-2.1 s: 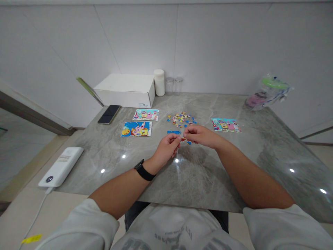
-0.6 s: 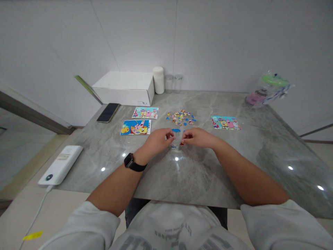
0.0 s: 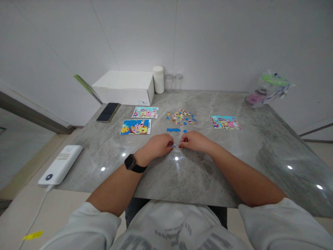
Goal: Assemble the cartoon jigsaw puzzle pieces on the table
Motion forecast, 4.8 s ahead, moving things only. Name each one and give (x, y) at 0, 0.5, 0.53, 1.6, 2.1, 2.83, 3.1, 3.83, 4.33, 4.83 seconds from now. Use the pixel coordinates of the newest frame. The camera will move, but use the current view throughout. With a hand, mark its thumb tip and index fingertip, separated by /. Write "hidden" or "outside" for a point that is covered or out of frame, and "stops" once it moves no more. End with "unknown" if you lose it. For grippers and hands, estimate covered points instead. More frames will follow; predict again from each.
left hand: (172, 148)/(172, 146) (173, 148)/(174, 145) (173, 148)/(174, 146) (173, 149)/(174, 147) (171, 127)/(164, 138) (169, 124)/(160, 135) (169, 124)/(161, 135) (160, 119)/(163, 125) unknown
right hand: (180, 145)/(182, 147) (180, 145)/(183, 146) (180, 145)/(183, 146) (182, 148)/(182, 147) (187, 131)/(187, 132) (184, 148)/(182, 146) (184, 147)/(182, 146) (200, 118)/(198, 118) (197, 122)/(194, 121) (197, 123)/(194, 121)

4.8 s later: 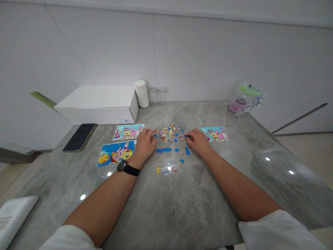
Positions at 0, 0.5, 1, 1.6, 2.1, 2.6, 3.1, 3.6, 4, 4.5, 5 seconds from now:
blue and white patterned puzzle piece: hidden hidden hidden (167, 128) (167, 125) (164, 134) (165, 134) (162, 135) (164, 135) (164, 136) (174, 137)
left hand: (154, 137)/(156, 131) (158, 139)/(161, 133) (159, 137)/(160, 134) (157, 135)/(158, 132) (157, 135)/(159, 131) (162, 136)/(162, 138) (154, 130)/(157, 136) (159, 134)/(158, 137) (162, 138)/(162, 140) (163, 139)/(163, 142) (168, 145)/(169, 146)
right hand: (187, 138)/(185, 136) (173, 132)/(170, 130) (165, 132)/(164, 131) (167, 133)/(165, 131) (167, 124)/(167, 126) (164, 134)/(166, 137) (164, 134)/(165, 136) (162, 136)/(165, 139) (165, 134)/(166, 136) (165, 136)/(167, 138) (175, 138)/(177, 141)

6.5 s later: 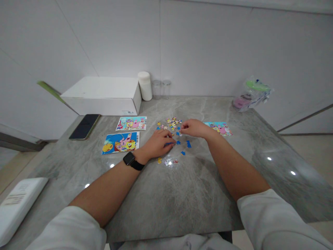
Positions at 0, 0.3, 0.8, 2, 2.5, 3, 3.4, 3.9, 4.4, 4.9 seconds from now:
blue and white patterned puzzle piece: (178, 133) (178, 133) (180, 134) (181, 136) (181, 140) stops
right hand: (181, 131)/(183, 134) (181, 131)/(183, 134) (181, 132)/(183, 135) (182, 133)/(183, 136) (182, 136)/(183, 139) (182, 139)/(183, 140) stops

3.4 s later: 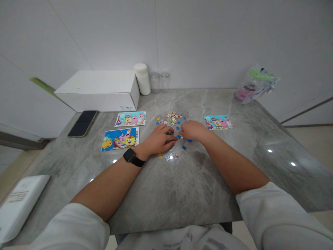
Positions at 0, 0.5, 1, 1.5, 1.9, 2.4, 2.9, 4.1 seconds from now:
blue and white patterned puzzle piece: (181, 136) (181, 137) (181, 136) (181, 137) (182, 136) (179, 135) (178, 132) (177, 121)
left hand: (175, 143)/(178, 140) (175, 143)/(178, 141) (176, 145)/(179, 141) (176, 144)/(179, 141) (176, 144)/(179, 141) (174, 141)/(179, 138) (172, 139)/(172, 136) (156, 126)/(158, 117)
right hand: (182, 133)/(183, 132) (182, 133)/(183, 132) (182, 132)/(183, 133) (181, 134)/(183, 133) (183, 135)/(183, 134) (182, 137)/(180, 134) (180, 138)/(177, 134) (176, 122)/(174, 122)

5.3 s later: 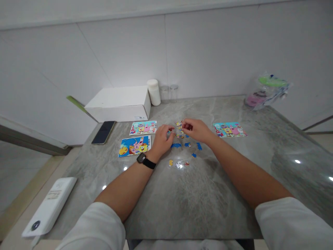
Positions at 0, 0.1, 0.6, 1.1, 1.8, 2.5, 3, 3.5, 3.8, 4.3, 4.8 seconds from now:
blue and white patterned puzzle piece: (182, 126) (183, 129) (177, 133) (178, 132) (178, 134) (179, 133) (180, 134) (180, 135) (188, 136) (192, 143) (192, 144)
left hand: (173, 132)/(174, 130) (175, 133)/(177, 132) (175, 132)/(175, 135) (175, 131)/(174, 134) (175, 132)/(175, 136) (176, 132)/(176, 136) (176, 132)/(176, 137) (177, 134)/(176, 137) (182, 139)/(181, 141) (188, 152)/(191, 148) (188, 154)/(192, 150)
right hand: (184, 130)/(182, 130) (183, 132)/(183, 131) (180, 136)/(178, 135) (180, 132)/(180, 133) (179, 132)/(181, 135) (179, 131)/(181, 134) (181, 132)/(182, 135) (180, 133)/(182, 135) (189, 138)/(191, 139) (194, 143)/(196, 144) (194, 143)/(195, 144)

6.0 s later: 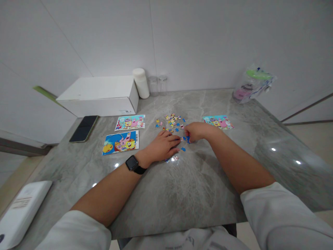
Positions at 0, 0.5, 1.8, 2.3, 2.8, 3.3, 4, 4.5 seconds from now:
left hand: (179, 150)/(183, 143) (180, 150)/(182, 143) (176, 145)/(181, 141) (167, 140)/(169, 137) (169, 142)/(169, 139) (169, 142)/(169, 139) (164, 132)/(165, 131) (163, 131)/(164, 130)
right hand: (192, 142)/(189, 140) (190, 142)/(187, 139) (187, 136)/(185, 136) (186, 138)/(185, 137) (185, 139)/(185, 138) (185, 138)/(185, 137) (186, 114)/(184, 112) (188, 117)/(184, 114)

